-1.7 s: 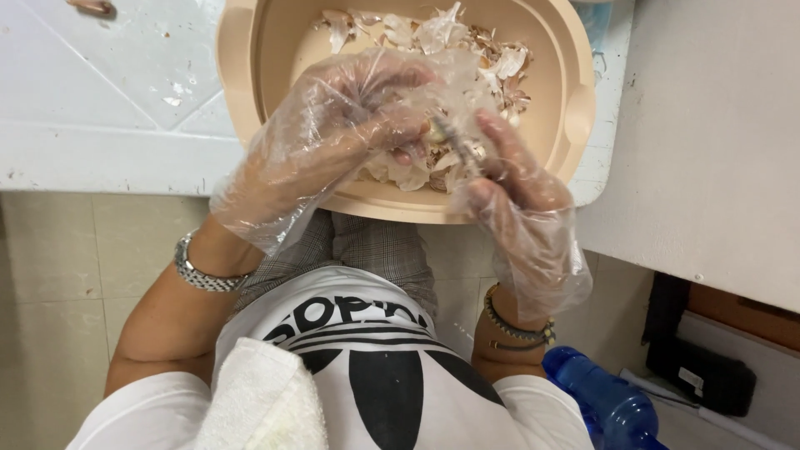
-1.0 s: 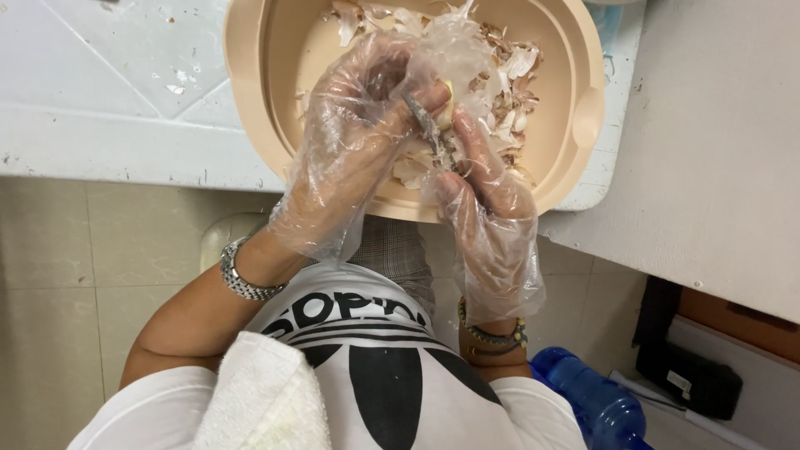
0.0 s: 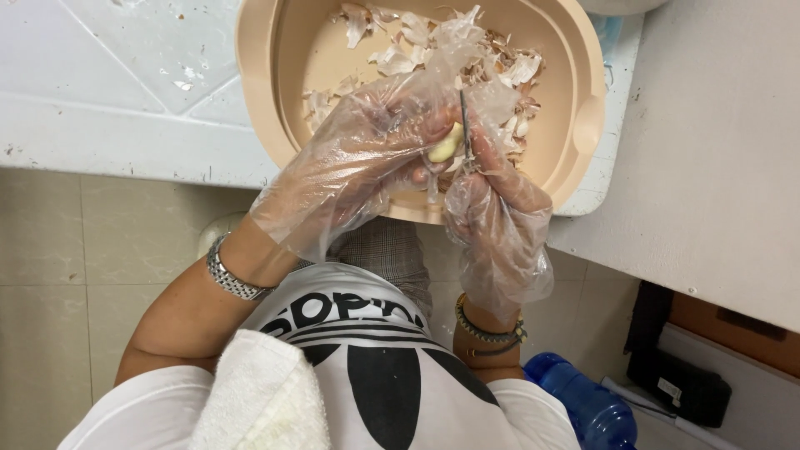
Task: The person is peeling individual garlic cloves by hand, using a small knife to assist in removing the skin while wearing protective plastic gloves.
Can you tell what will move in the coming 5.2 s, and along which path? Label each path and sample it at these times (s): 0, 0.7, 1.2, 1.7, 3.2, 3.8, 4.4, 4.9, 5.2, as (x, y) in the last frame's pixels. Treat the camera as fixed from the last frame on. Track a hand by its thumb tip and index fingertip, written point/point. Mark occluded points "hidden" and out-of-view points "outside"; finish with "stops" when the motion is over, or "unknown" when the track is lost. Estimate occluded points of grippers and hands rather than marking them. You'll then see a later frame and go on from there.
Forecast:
small knife with green handle: (468, 148) (452, 167) (480, 158) (444, 181) (479, 167) (459, 181) (459, 174) (460, 160) (484, 153)
left hand: (454, 122)/(464, 123) (436, 124)/(451, 110) (437, 140)/(455, 119) (437, 133)/(433, 117) (441, 142)/(452, 134) (430, 128)/(435, 112) (446, 126)/(453, 109) (448, 140)/(454, 121) (445, 149)/(459, 117)
right hand: (467, 186)/(480, 131) (455, 198)/(477, 139) (482, 192)/(485, 136) (447, 208)/(467, 155) (479, 197)/(493, 148) (455, 212)/(473, 148) (463, 207)/(481, 143) (459, 202)/(473, 139) (482, 190)/(495, 136)

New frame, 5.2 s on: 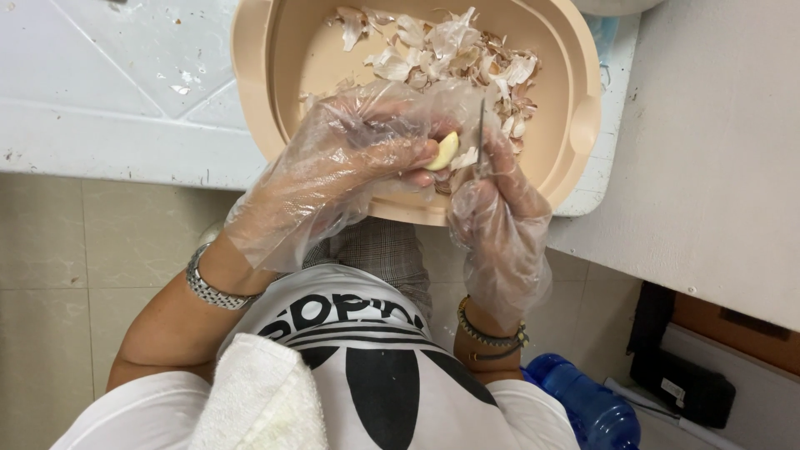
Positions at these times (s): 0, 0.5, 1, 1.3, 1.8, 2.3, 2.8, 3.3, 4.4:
small knife with green handle: (480, 155) (444, 168) (482, 149) (449, 173) (486, 149) (487, 170) (589, 164) (605, 157) (622, 156)
pale yellow garlic clove: (444, 151) (447, 136) (444, 145) (442, 138) (445, 148) (452, 138) (533, 52) hidden hidden
left hand: (439, 153)/(453, 121) (435, 137)/(435, 129) (435, 161)/(449, 127) (427, 141)/(441, 125) (432, 145)/(449, 114) (434, 137)/(447, 123) (520, 68)/(509, 28) outside outside
right hand: (478, 192)/(490, 138) (445, 202)/(464, 147) (479, 190)/(488, 130) (453, 213)/(474, 162) (483, 184)/(494, 132) (484, 203)/(504, 129) (599, 157)/(597, 121) (620, 164)/(626, 112) (633, 164)/(637, 126)

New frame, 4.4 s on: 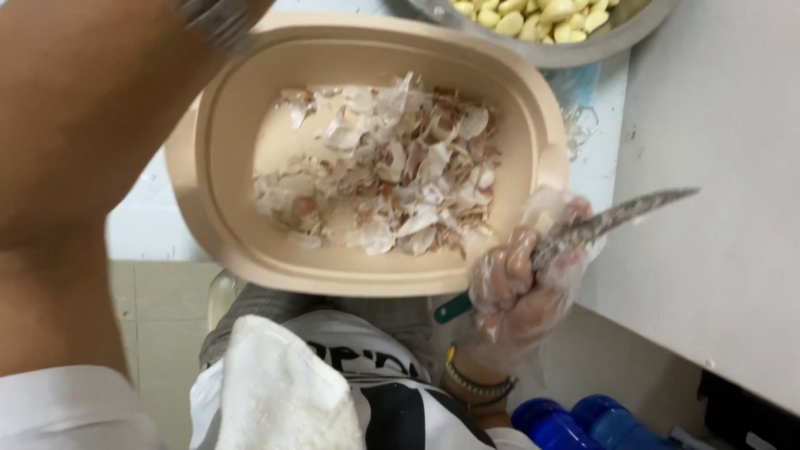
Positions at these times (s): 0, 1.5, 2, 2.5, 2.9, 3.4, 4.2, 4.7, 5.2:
small knife with green handle: (560, 243) (613, 201) (627, 164) (616, 237) (400, 218) (397, 223) (433, 225) (398, 234) (475, 207)
small garlic clove: hidden hidden hidden hidden (378, 187) (409, 173) (391, 250) (409, 186) (358, 254)
left hand: (327, 16)/(383, 8) (335, 132)/(302, 79) (331, 150)/(372, 140) (361, 148)/(377, 131) (316, 179)/(371, 158) (328, 152)/(388, 153) (356, 249)/(375, 231) (345, 201)/(356, 169) (362, 280)/(379, 250)
right hand: (573, 251)/(573, 209) (631, 204)/(618, 160) (644, 165)/(641, 119) (626, 244)/(593, 217) (423, 247)/(419, 197) (391, 263)/(419, 210) (450, 240)/(434, 190) (407, 275)/(412, 222) (472, 235)/(480, 188)

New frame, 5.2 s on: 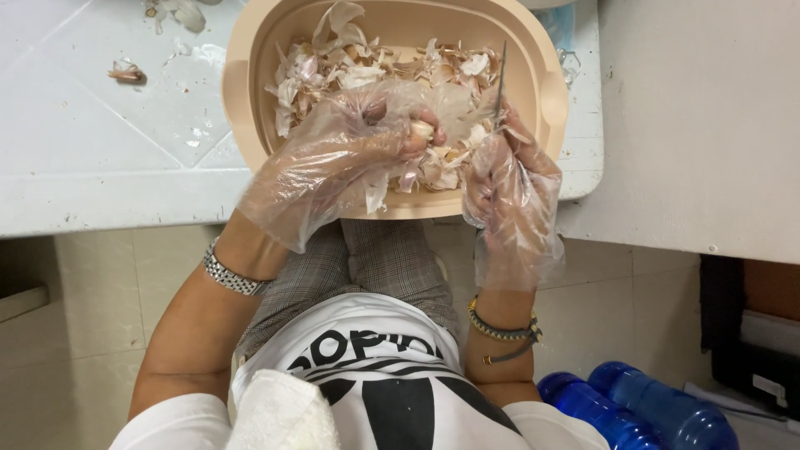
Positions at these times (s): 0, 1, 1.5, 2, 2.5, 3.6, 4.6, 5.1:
small knife with green handle: (496, 115) (447, 149) (461, 148) (453, 141) (457, 156) (447, 157) (477, 142) (442, 153)
small garlic clove: (421, 130) (435, 132) (433, 122) (431, 128) (428, 133) (426, 140) (424, 165) (417, 125)
left hand: (429, 146)/(436, 129) (431, 128)/(426, 116) (431, 129)/(437, 111) (352, 129)/(412, 130) (421, 136)/(430, 113) (425, 140)/(412, 128) (389, 162)/(412, 100) (404, 130)/(402, 102)
right hand: (497, 139)/(498, 100) (450, 182)/(458, 125) (467, 166)/(459, 121) (461, 184)/(464, 130) (457, 189)/(467, 132) (445, 190)/(456, 140) (491, 164)/(490, 120) (447, 198)/(456, 137)

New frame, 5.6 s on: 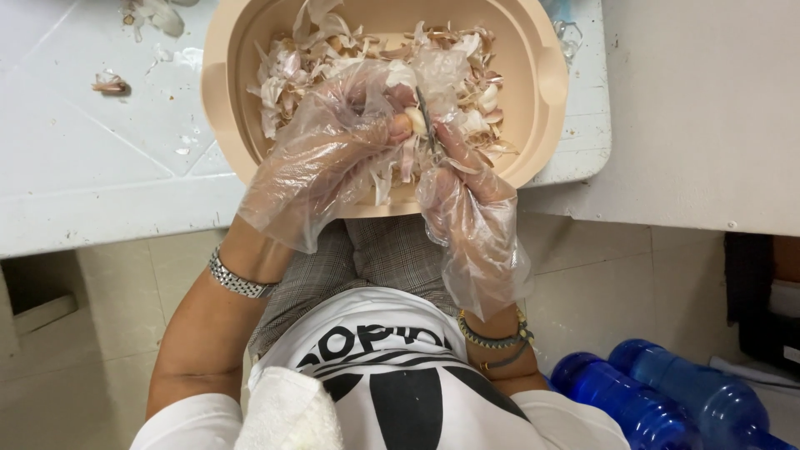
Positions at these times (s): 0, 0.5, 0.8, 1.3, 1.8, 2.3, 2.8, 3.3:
small knife with green handle: (430, 135) (429, 137) (425, 140) (431, 147) (419, 151) (428, 130) (465, 115) (430, 148)
small garlic clove: (416, 121) (416, 121) (411, 125) (400, 122) (405, 116) (404, 112) (415, 147) (403, 117)
left hand: (411, 124)/(395, 100) (408, 125)/(400, 121) (408, 139)/(415, 99) (395, 131)/(406, 97) (402, 134)/(413, 95) (413, 123)/(417, 84) (413, 157)/(434, 114) (405, 131)/(415, 100)
right hand: (436, 176)/(446, 121) (435, 184)/(446, 132) (427, 187)/(440, 134) (432, 186)/(454, 128) (421, 183)/(435, 134) (432, 168)/(447, 124) (472, 151)/(483, 104) (434, 178)/(450, 123)

